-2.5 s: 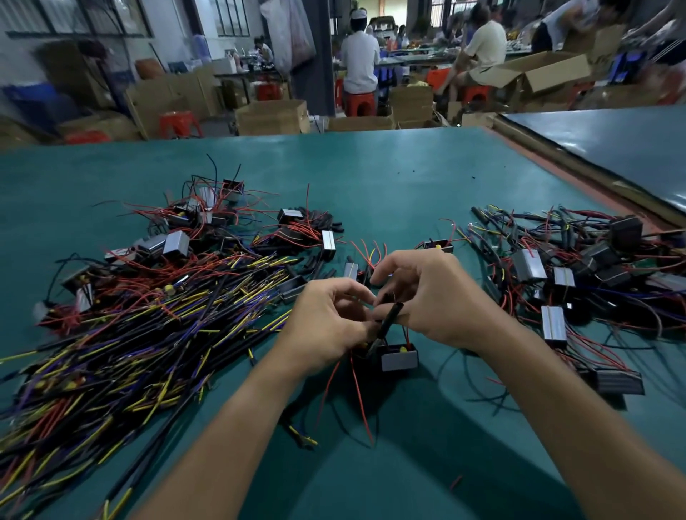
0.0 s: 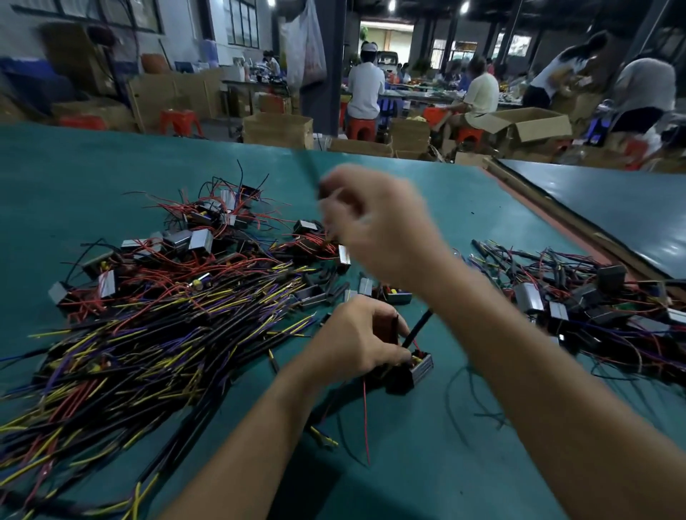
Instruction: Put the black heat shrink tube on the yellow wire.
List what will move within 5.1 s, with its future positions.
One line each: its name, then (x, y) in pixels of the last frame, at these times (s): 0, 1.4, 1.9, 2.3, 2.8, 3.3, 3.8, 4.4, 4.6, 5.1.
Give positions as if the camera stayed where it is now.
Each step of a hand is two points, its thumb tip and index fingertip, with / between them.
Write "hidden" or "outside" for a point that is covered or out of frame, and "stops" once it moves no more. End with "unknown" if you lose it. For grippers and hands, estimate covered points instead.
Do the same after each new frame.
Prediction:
black cable with yellow and purple wires: (319, 188) (418, 231) (480, 247) (483, 254) (475, 252) (488, 249) (462, 265) (450, 267) (447, 266) (452, 262)
left hand: (408, 355)/(400, 338) (412, 338)/(392, 319) (415, 332)/(405, 339) (408, 328)/(405, 332) (399, 319)/(398, 321) (410, 337)/(407, 328) (419, 343)/(417, 335) (420, 335)/(422, 329) (421, 337)/(418, 330) (412, 332)/(408, 322)
right hand: (320, 203)/(314, 202) (415, 252)/(409, 248) (469, 250)/(449, 249) (488, 239)/(477, 248) (478, 244)/(463, 249) (470, 256)/(455, 242) (456, 253)/(450, 269) (443, 260)/(435, 276) (437, 264)/(431, 276) (420, 287)/(414, 300)

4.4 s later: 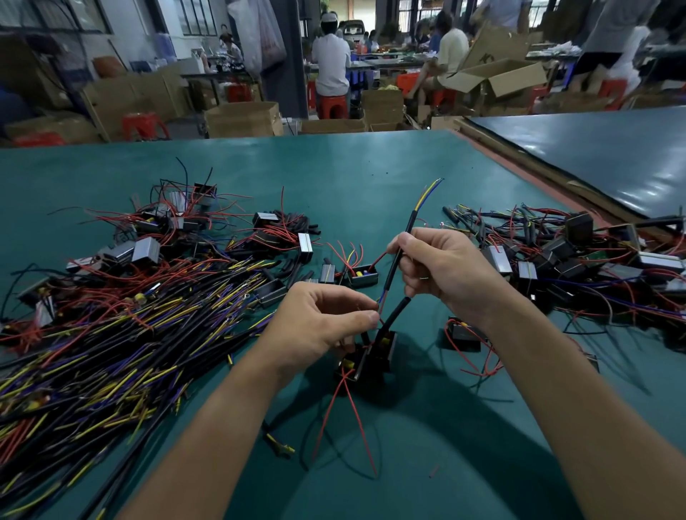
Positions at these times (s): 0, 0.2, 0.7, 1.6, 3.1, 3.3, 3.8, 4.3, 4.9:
black cable with yellow and purple wires: (403, 242) (399, 242) (404, 237) (423, 222) (304, 242) (291, 253) (293, 253) (296, 254) (296, 259)
pair of metal modules with red wires and black sleeves: (369, 357) (367, 355) (366, 354) (371, 359) (373, 376) stops
left hand: (377, 319)/(378, 313) (379, 321)/(376, 314) (370, 317)/(364, 307) (379, 335)/(368, 325) (358, 278)/(357, 274) (346, 269)/(339, 272) (348, 274)/(349, 276) (352, 283)/(353, 278) (361, 296)/(360, 296)
right hand: (395, 235)/(387, 254) (389, 241)/(383, 254) (374, 268)/(368, 282) (388, 254)/(394, 256) (361, 274)/(354, 278) (381, 268)/(381, 271) (374, 294)/(375, 298) (381, 293)/(383, 294) (372, 285)/(374, 286)

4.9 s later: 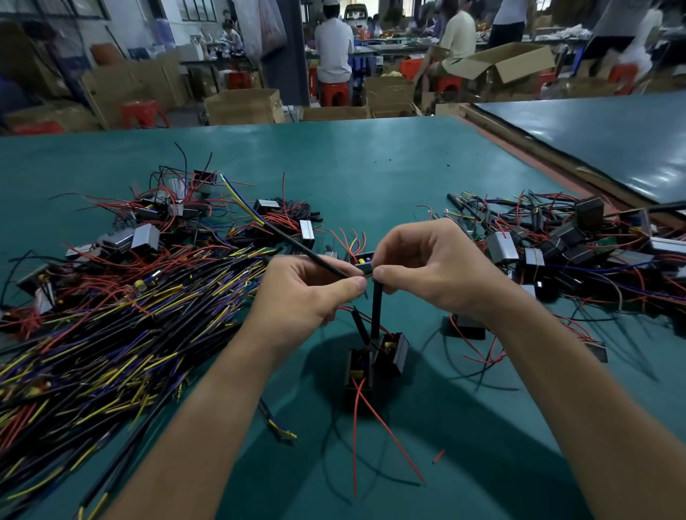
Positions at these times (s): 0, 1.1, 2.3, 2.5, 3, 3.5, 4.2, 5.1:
black cable with yellow and purple wires: (298, 243) (306, 236) (275, 257) (276, 258) (278, 258) (277, 259) (268, 254) (269, 250)
pair of metal modules with red wires and black sleeves: (376, 361) (376, 361) (377, 366) (374, 374) (389, 384) (409, 391) (393, 378) (388, 371)
left hand: (364, 281)/(363, 281) (357, 276)/(357, 281) (367, 279)/(368, 280) (364, 281)/(367, 280) (374, 292)/(373, 285) (376, 293)/(375, 284) (360, 267)/(356, 271) (339, 245)/(352, 271)
right hand: (376, 271)/(378, 271) (367, 283)/(373, 297) (368, 281)/(368, 293) (370, 288)/(371, 297) (365, 289)/(375, 299) (367, 291)/(380, 306) (370, 296)/(374, 296) (370, 283)/(376, 284)

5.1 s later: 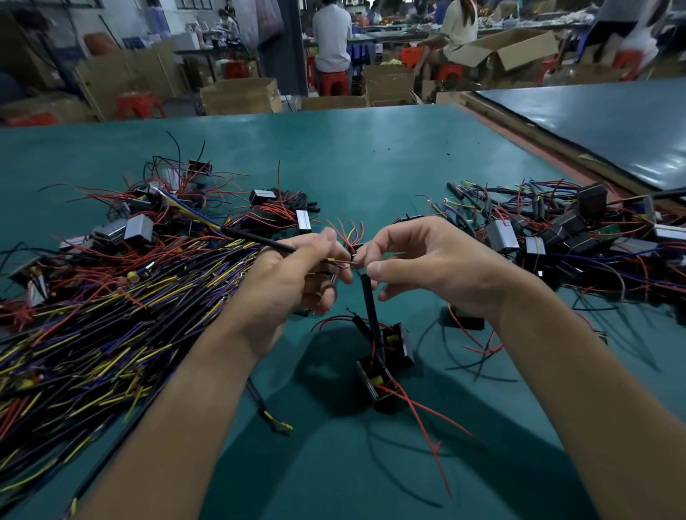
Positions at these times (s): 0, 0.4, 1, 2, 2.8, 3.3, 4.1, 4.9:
black cable with yellow and purple wires: (260, 239) (266, 239) (268, 251) (270, 252) (259, 248) (262, 247) (265, 246) (271, 248)
left hand: (333, 234)/(347, 261) (331, 232)/(351, 268) (354, 273)/(354, 274) (351, 269)/(350, 277) (340, 260)/(341, 267) (343, 269)/(344, 272) (347, 267)/(348, 274) (353, 282)/(352, 280)
right hand: (365, 272)/(371, 273) (360, 270)/(363, 273) (359, 270)/(363, 272) (360, 267)/(360, 277) (366, 261)/(360, 268) (358, 273)/(359, 280) (360, 272)/(359, 277) (358, 262)/(358, 274)

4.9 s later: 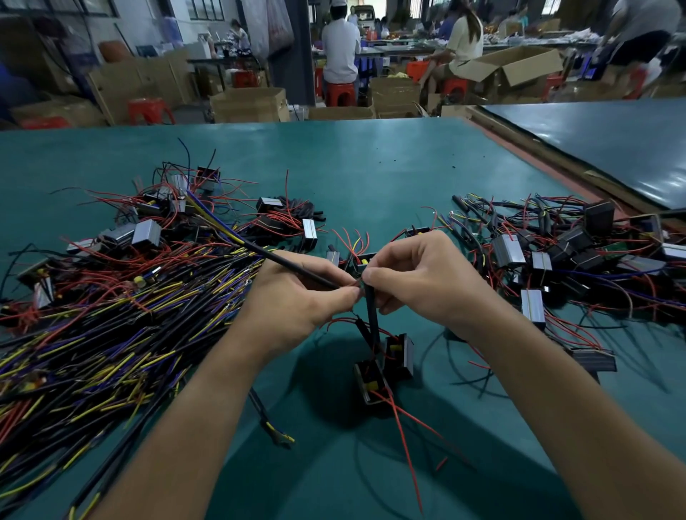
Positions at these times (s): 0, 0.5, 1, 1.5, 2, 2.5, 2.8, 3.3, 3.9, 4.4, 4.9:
black cable with yellow and purple wires: (279, 258) (284, 265) (283, 250) (288, 251) (288, 253) (276, 258) (274, 255) (273, 245) (277, 245) (282, 250) (280, 249)
pair of metal modules with red wires and black sleeves: (384, 369) (390, 376) (389, 377) (390, 377) (393, 406) (404, 403) (403, 396) (389, 391) (393, 391) (391, 391) (385, 390)
left hand: (360, 294)/(359, 293) (361, 287)/(364, 285) (349, 280)/(352, 292) (358, 287)/(359, 298) (369, 297)/(368, 288) (376, 290)/(364, 285) (369, 280)/(359, 287) (349, 275)/(347, 288) (349, 270)/(348, 283) (346, 274)/(346, 277) (345, 282)/(345, 278)
right hand: (364, 274)/(364, 286) (372, 284)/(371, 300) (362, 284)/(363, 291) (361, 290)/(369, 305) (369, 299)/(372, 307) (368, 296)/(376, 307) (363, 291)/(361, 298) (353, 286)/(356, 300) (354, 282)/(365, 300) (360, 280)/(366, 293) (350, 339)/(355, 301)

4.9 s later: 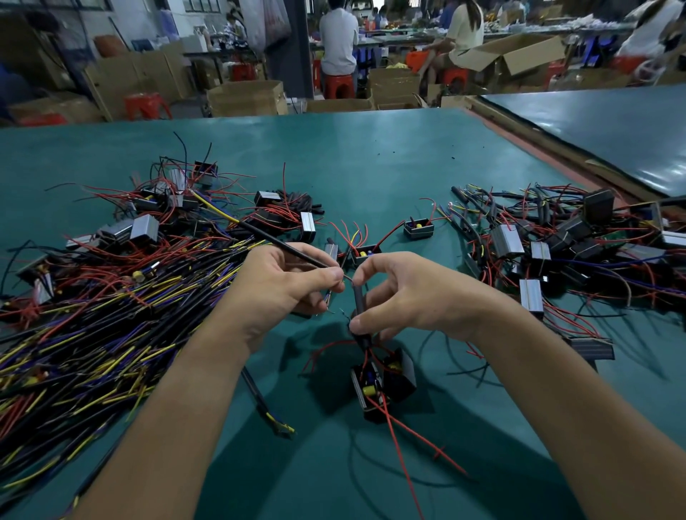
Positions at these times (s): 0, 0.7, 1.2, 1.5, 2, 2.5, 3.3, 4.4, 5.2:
black cable with yellow and purple wires: (277, 241) (271, 251) (275, 253) (278, 256) (279, 257) (277, 257) (284, 260) (281, 263) (280, 271)
left hand: (342, 273)/(342, 270) (351, 281)/(346, 273) (352, 290)/(349, 281) (351, 293)/(348, 285) (350, 297)/(345, 288) (346, 293)/(350, 291) (353, 298)/(353, 301) (366, 306)/(360, 302) (358, 314)/(359, 310)
right hand: (348, 330)/(352, 292) (355, 305)/(359, 270) (350, 321)/(350, 285) (356, 332)/(347, 283) (355, 311)/(351, 271) (355, 301)/(352, 280) (352, 297)/(353, 273) (352, 288)/(359, 286) (370, 313)/(366, 320)

